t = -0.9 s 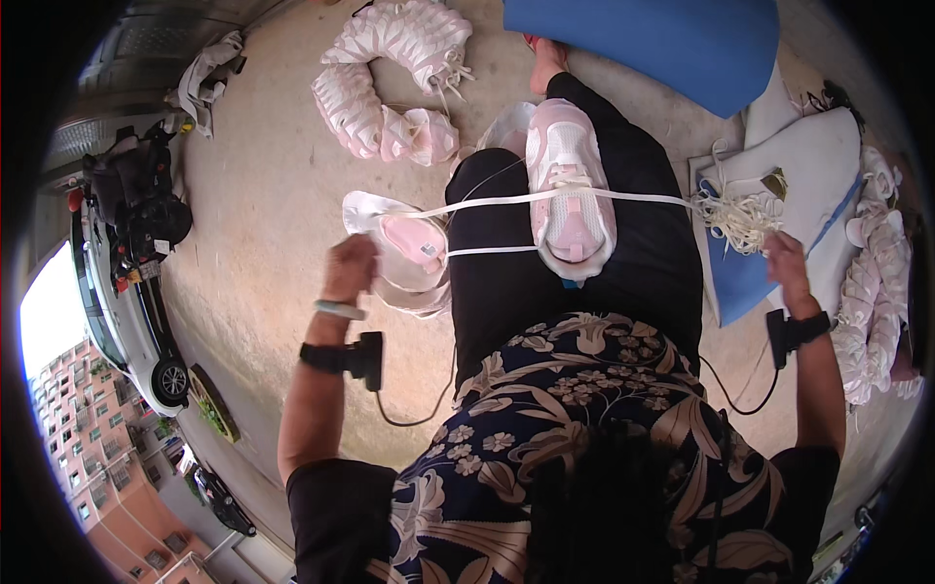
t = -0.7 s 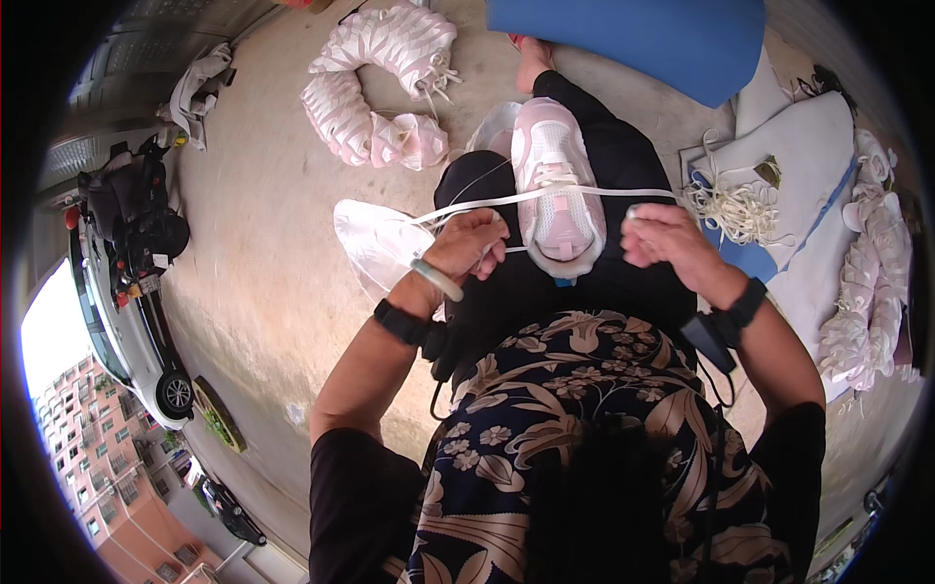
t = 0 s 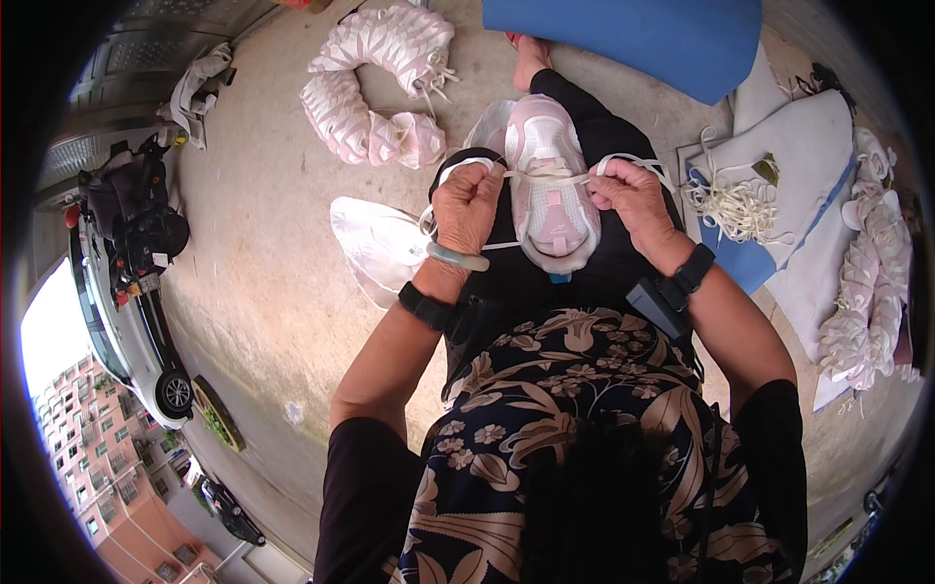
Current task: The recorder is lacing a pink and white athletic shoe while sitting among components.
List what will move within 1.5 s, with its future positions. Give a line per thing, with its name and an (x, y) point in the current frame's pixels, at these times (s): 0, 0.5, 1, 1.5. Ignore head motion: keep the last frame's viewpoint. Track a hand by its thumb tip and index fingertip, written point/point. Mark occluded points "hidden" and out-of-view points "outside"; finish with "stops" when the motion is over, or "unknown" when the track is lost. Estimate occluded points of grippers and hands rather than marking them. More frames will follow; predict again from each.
left hand: (498, 170)/(497, 176) (491, 185)/(492, 196) (512, 188)/(516, 189) (513, 178)/(513, 175)

